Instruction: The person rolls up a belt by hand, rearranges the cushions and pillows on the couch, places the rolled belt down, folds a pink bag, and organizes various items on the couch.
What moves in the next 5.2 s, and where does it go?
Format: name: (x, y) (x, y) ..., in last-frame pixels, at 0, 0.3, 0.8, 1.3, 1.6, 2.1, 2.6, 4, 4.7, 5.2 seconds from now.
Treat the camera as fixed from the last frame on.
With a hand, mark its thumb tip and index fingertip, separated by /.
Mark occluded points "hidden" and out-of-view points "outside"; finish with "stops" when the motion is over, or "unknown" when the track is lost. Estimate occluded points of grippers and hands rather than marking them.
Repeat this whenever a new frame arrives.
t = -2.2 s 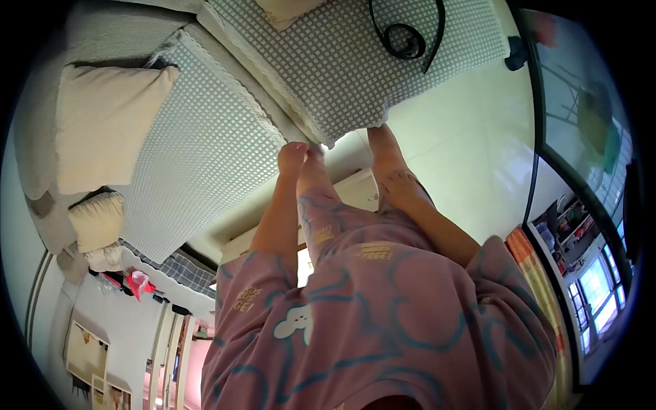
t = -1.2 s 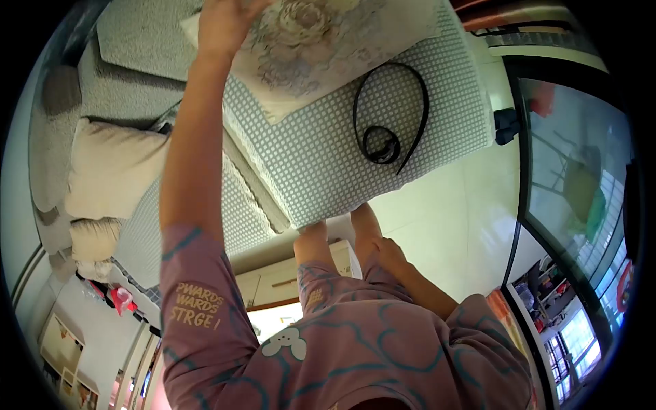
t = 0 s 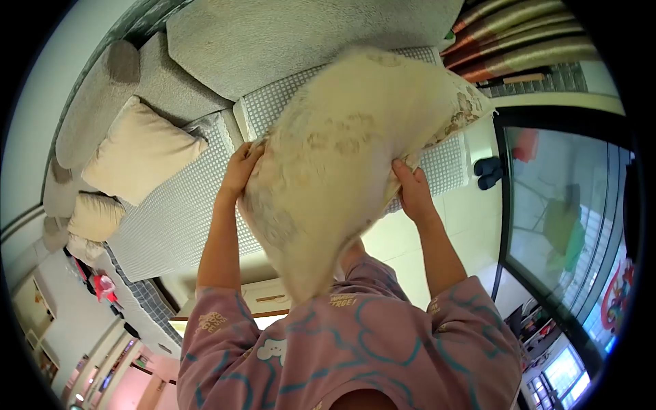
cream pillow with floral side: (343, 159) (317, 133) (303, 86) (310, 93) stops
black leather belt: (370, 170) (370, 170) (370, 170) (370, 170) (370, 170) (370, 170) (372, 166) (160, 401) (282, 400) (200, 372)
left hand: (261, 151)/(259, 142) (230, 213)/(229, 208) (281, 325)/(283, 322) (260, 312)/(262, 306) (221, 320)/(223, 317) (246, 308)/(249, 306) (266, 290)/(269, 286) (253, 378)/(227, 351) (223, 371)/(222, 345) (219, 351)/(240, 335)
right hand: (396, 162)/(384, 157) (348, 111)/(336, 111) (358, 36)/(349, 40) (356, 233)/(361, 231) (327, 273)/(333, 271) (362, 195)/(364, 191) (363, 185)/(363, 174) outside outside outside

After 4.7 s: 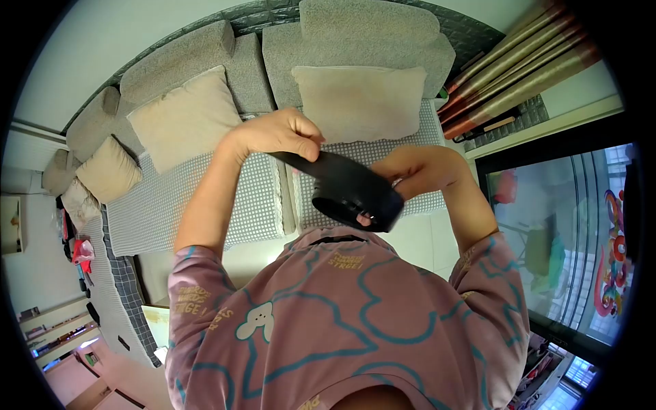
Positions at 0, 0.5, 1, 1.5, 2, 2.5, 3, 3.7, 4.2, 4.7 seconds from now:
black leather belt: (355, 195) (362, 76) (354, 56) (311, 104) (334, 118) (288, 49) (282, 32) (275, 38) stops
left hand: (313, 159)/(309, 157) (332, 124)/(349, 118) (333, 112)/(353, 107) (293, 92)/(322, 95) (326, 104)/(309, 64) (257, 241)/(254, 239) (305, 314)/(306, 313) (240, 282)/(243, 279) (170, 282)/(173, 279) (178, 317)/(181, 314)
right hand: (390, 205)/(360, 198) (405, 61)/(370, 51) (371, 42)/(354, 34) (334, 130)/(318, 118) (329, 139)/(320, 136) (301, 46)/(308, 42) (290, 33)/(292, 25) (366, 187)/(371, 184) (257, 208)/(262, 211) (170, 221)/(173, 218)

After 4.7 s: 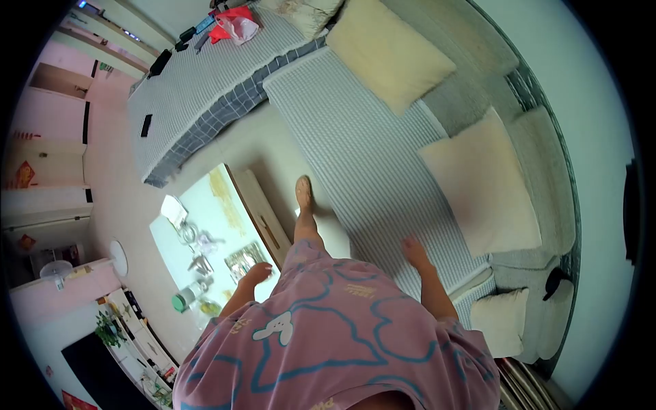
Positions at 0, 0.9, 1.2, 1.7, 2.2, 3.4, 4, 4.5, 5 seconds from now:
pale yellow pillow: (387, 53) (387, 53) (387, 53) (376, 47) (328, 98) (370, 60) (389, 44) stops
left hand: (270, 272)/(273, 267) (229, 137)/(234, 136) (225, 79)/(230, 82) (222, 71)/(225, 76) (294, 71)/(293, 74) (340, 35)/(342, 36) (220, 104)/(219, 111) (225, 32)/(217, 39) (208, 22)/(210, 24)
right hand: (403, 244)/(404, 239) (368, 94)/(378, 91) (383, 38)/(398, 29) (379, 26)/(397, 23) (353, 42)/(362, 35) (386, 39)/(394, 31) (362, 8)/outside (303, 7)/outside outside

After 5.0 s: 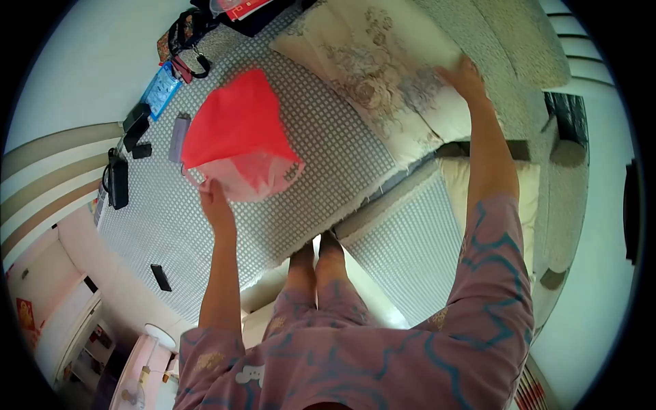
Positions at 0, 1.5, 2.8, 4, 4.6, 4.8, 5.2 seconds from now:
cream pillow with floral side: (384, 77) (378, 169) (390, 73) stops
pink-red bag: (241, 138) (160, 273) (189, 291) (217, 388) outside outside (242, 370)
left hand: (214, 181)/(215, 176) (131, 274)/(131, 274) (149, 307)/(151, 299) (210, 399)/(188, 402) outside outside (232, 370)/(241, 358)
right hand: (440, 69)/(463, 55) (480, 146)/(490, 130) (438, 72)/(448, 47) outside (233, 403)/(220, 383) (219, 404)/(205, 385) (230, 400)/(219, 381)

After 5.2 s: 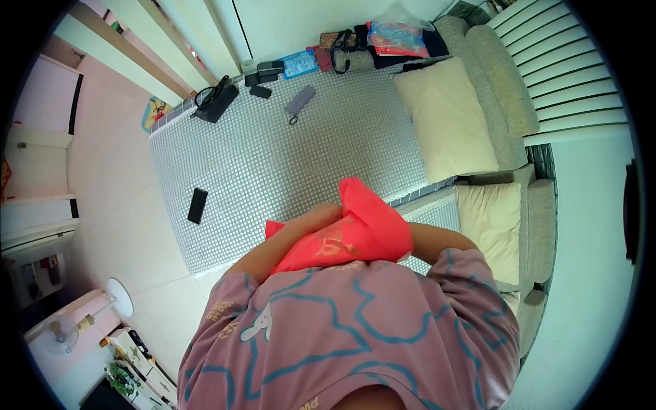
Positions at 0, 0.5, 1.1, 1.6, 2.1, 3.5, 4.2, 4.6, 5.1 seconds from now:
pink-red bag: (348, 234) (338, 231) (347, 212) (368, 227) (363, 196) (451, 27) (428, 15) stops
flat purple case: (300, 99) (300, 99) (300, 99) (300, 99) (300, 99) (300, 99) (300, 99) (299, 102) (314, 65)
left hand: (354, 215)/(357, 216) (340, 219)/(347, 215) (370, 198)/(383, 176) (383, 245)/(391, 229) (379, 195)/(383, 177) (326, 134)/(318, 139) (315, 208)/(309, 209) (276, 162)/(250, 158) (274, 152)/(250, 153)
right hand: (337, 253)/(320, 240) (373, 266)/(364, 203) (379, 190)/(376, 183) (344, 197)/(339, 201) (370, 176)/(364, 183) (469, 27)/(466, 24) (366, 126)/(366, 123) (312, 94)/(303, 87) (308, 75)/(317, 67)

